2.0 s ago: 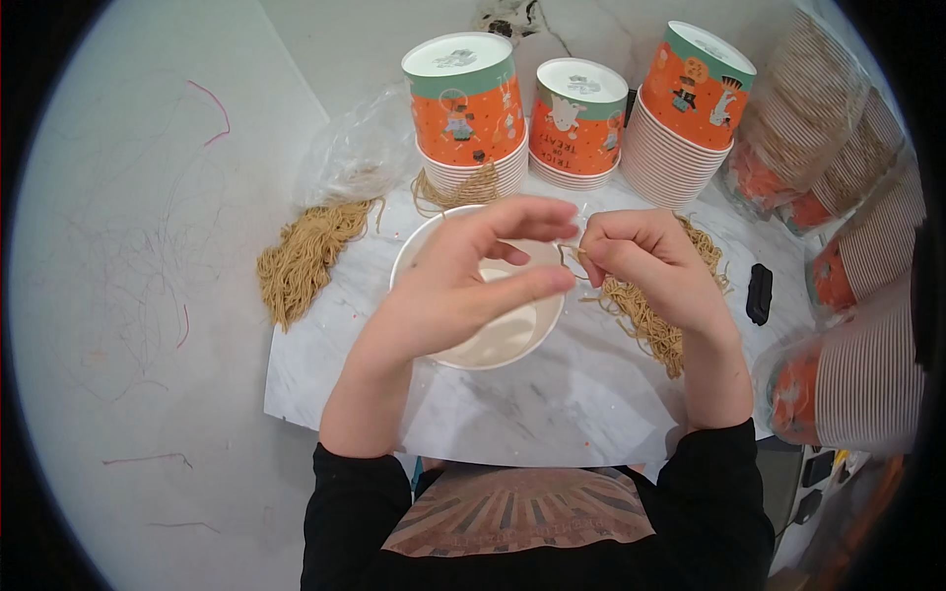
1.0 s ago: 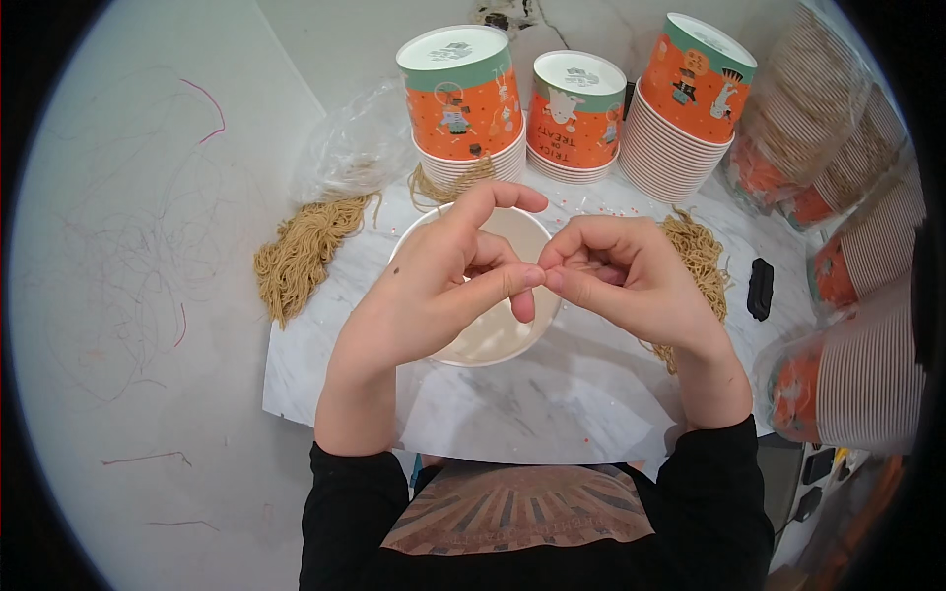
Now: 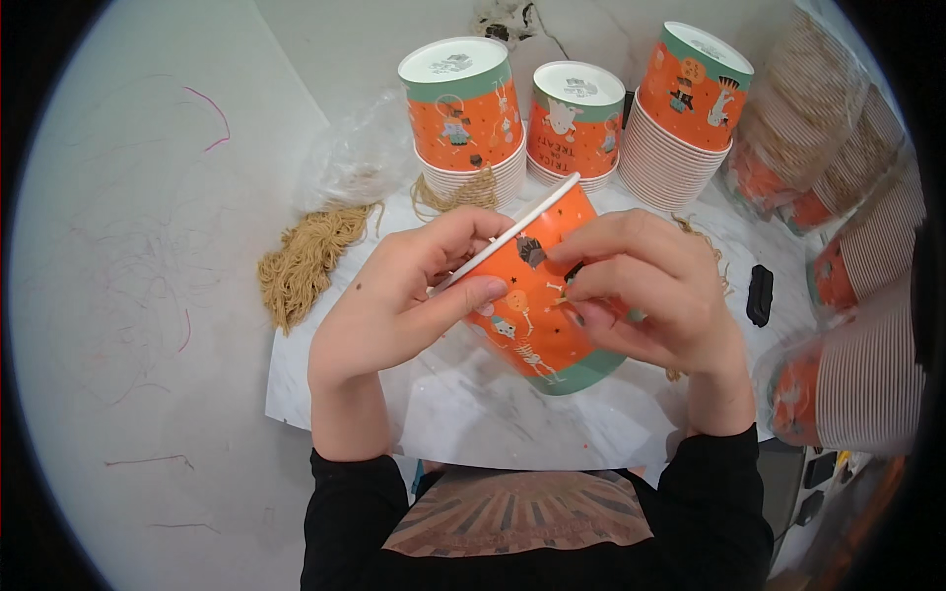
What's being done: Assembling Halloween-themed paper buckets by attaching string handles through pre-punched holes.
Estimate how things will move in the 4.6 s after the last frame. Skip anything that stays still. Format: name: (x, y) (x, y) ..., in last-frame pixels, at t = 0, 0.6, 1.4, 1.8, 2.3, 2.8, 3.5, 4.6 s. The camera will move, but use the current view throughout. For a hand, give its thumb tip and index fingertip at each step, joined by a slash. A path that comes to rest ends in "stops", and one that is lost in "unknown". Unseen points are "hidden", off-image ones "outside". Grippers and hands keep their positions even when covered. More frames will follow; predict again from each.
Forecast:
orange Halloween paper bucket: (535, 303) (523, 302) (527, 293) (530, 299) (541, 307) (534, 302) (526, 318) (522, 331)
tan string handle: (559, 295) (551, 286) (542, 275) (543, 273) (553, 269) (553, 271) hidden (554, 242)
left hand: (500, 292)/(515, 244) (518, 280)/(521, 234) (521, 264)/(522, 239) (531, 272)/(526, 238) (532, 276)/(530, 266) (542, 288)/(519, 270) (538, 285)/(500, 271) (529, 263)/(525, 240)
right hand: (585, 302)/(592, 288) (561, 302)/(565, 287) (561, 283)/(567, 269) (565, 288)/(575, 276) (572, 279)/(575, 261) (568, 268)/(575, 251) (565, 275)/(570, 256) (588, 258)/(589, 242)

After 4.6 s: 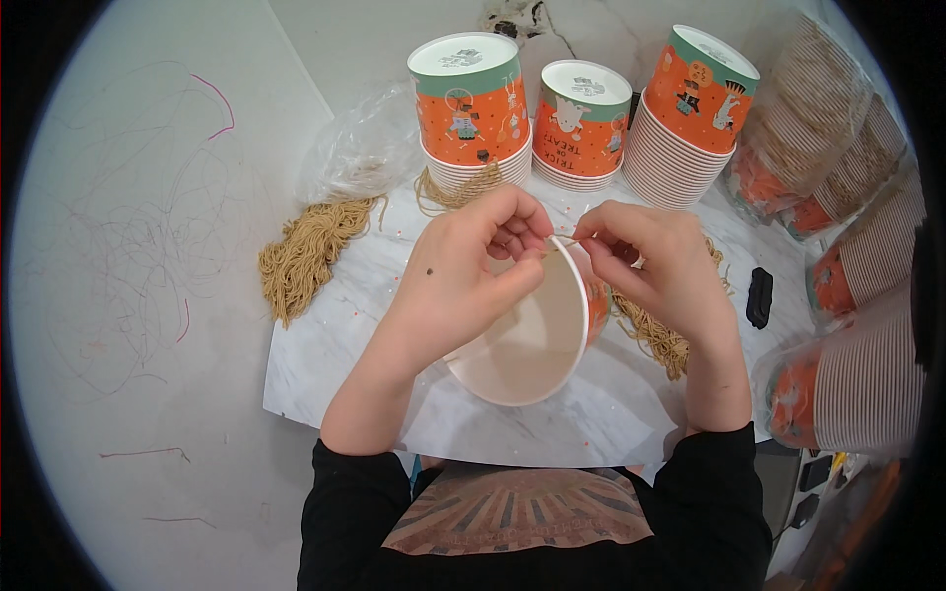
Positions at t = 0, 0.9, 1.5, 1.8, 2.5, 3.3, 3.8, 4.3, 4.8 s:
orange Halloween paper bucket: (529, 325) (562, 326) (562, 339) (566, 346) (557, 339) stops
tan string handle: (562, 238) (547, 234) (559, 252) (533, 225) (505, 328) stops
left hand: (537, 258)/(534, 235) (507, 205)/(492, 200) (546, 254)/(545, 261) (514, 203)/(511, 228) (530, 230)/(489, 233) (530, 239)/(483, 240) (528, 246)/(485, 240) (547, 249)/(524, 232) (538, 259)/(548, 240)
right hand: (594, 254)/(596, 239) (587, 256)/(581, 241) (579, 260)/(575, 250) (572, 259)/(567, 248) (554, 255)/(550, 244) (560, 241)/(554, 225) (558, 248)/(555, 223) (561, 250)/(561, 226) (565, 253)/(560, 225)

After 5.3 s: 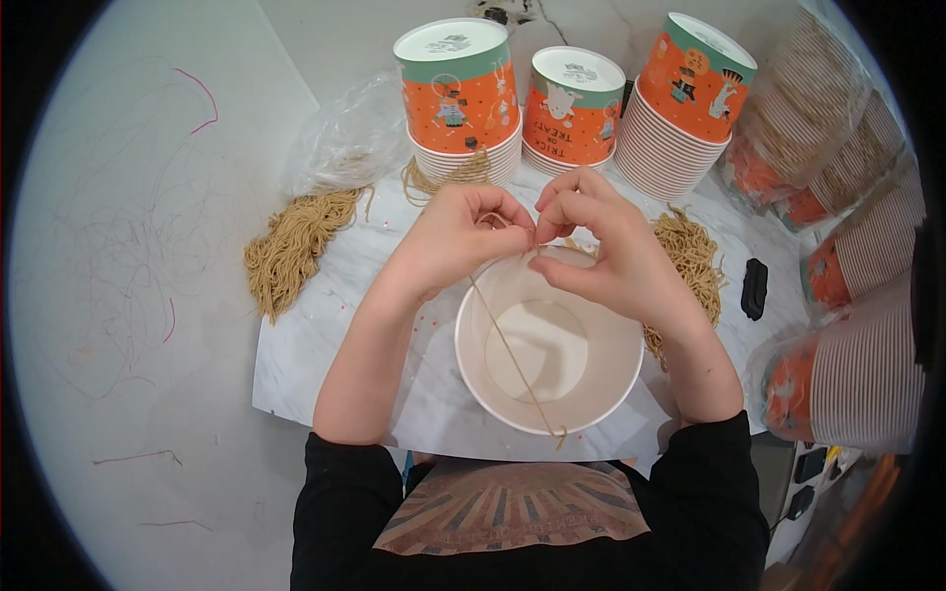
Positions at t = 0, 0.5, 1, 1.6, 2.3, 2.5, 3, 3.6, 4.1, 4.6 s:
tan string handle: (492, 316) (492, 313) (495, 316) (498, 314) (502, 310) (501, 310) (504, 301) (495, 313) stops
left hand: (527, 241)/(526, 233) (526, 231)/(524, 225) (525, 230)/(526, 222) (528, 218)/(532, 211) (537, 220)/(535, 212) (534, 218)/(534, 208) (547, 202)/(543, 195) (550, 210)/(545, 199) (543, 215)/(529, 205) (525, 225)/(529, 224)
right hand: (548, 262)/(557, 238) (540, 250)/(552, 237) (547, 239)/(552, 228) (553, 228)/(558, 215) (556, 233)/(558, 221) (556, 234)/(557, 224) (567, 207)/(569, 198) (566, 216)/(570, 208) (560, 218)/(568, 213) (561, 214)/(561, 218)

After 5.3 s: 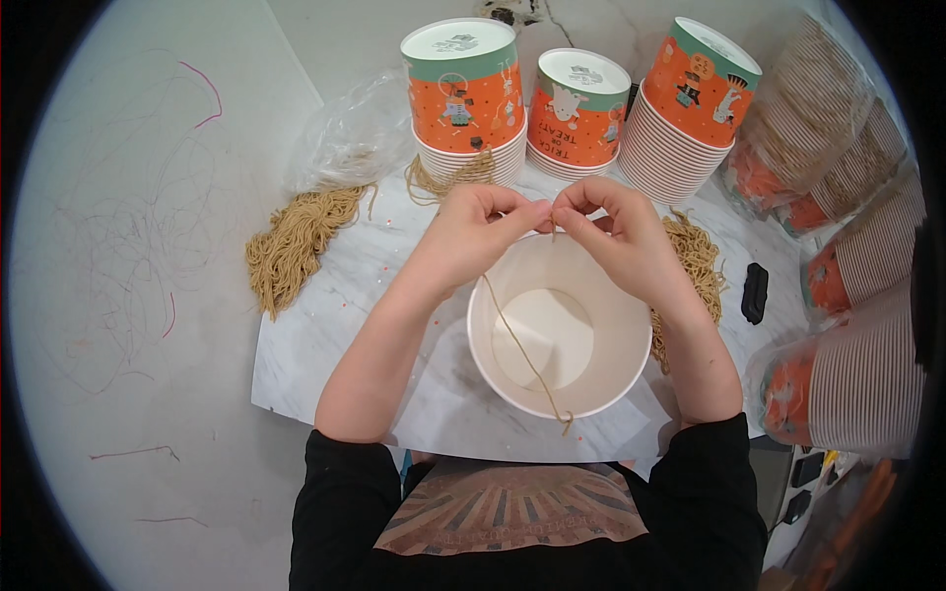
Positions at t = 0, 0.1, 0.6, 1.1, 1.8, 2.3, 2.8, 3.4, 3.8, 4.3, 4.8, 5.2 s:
tan string handle: (501, 313) (500, 314) (499, 313) (497, 306) (491, 300) (493, 307) (488, 301) (491, 302) (489, 298) (493, 317) (498, 313) (511, 302)
left hand: (547, 214)/(546, 224) (544, 214)/(545, 224) (541, 228)/(539, 228) (531, 219)/(529, 224) (532, 223)/(528, 215) (529, 233)/(526, 230) (527, 222)/(529, 224) (519, 211)/(517, 217) (521, 216)/(518, 218) (524, 218)/(518, 223) (532, 215)/(527, 219) (541, 212)/(535, 207)
right hand: (561, 213)/(557, 217) (562, 213)/(557, 216) (559, 218)/(558, 216) (550, 233)/(559, 227) (557, 234)/(564, 231) (561, 236)/(567, 231) (557, 241)/(560, 235) (539, 242)/(547, 240) (539, 247)/(546, 243) (546, 253)/(547, 244) (550, 249)/(556, 246) (540, 227)/(546, 231)

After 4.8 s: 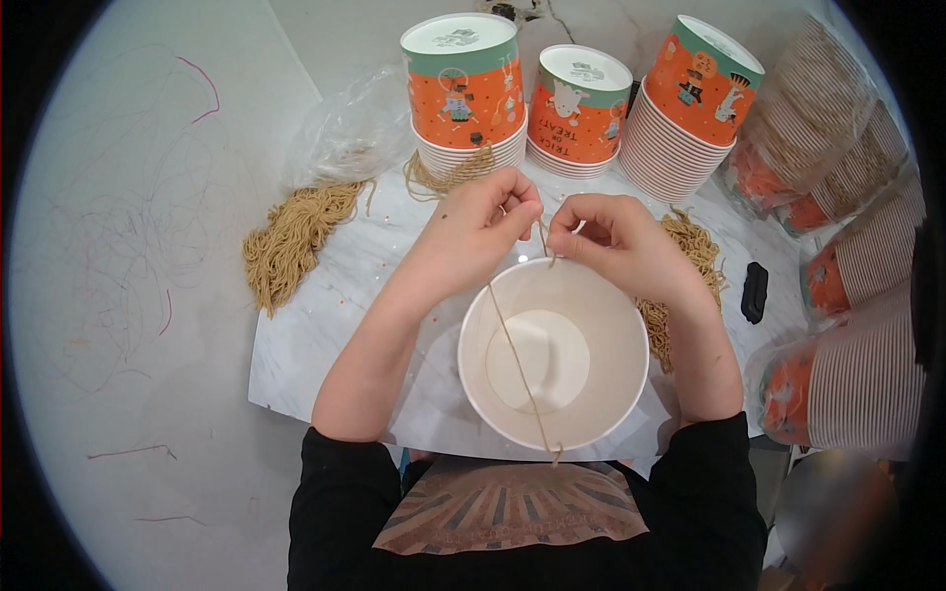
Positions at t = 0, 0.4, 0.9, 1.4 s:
tan string handle: (498, 310) (511, 299) (493, 290) (480, 297)
left hand: (533, 212)/(527, 215) (542, 209)/(536, 204) (518, 197)/(491, 175) (495, 203)/(468, 185)
right hand: (551, 247)/(557, 243) (541, 224)/(546, 228) (547, 242)/(547, 246) (547, 248)/(545, 252)

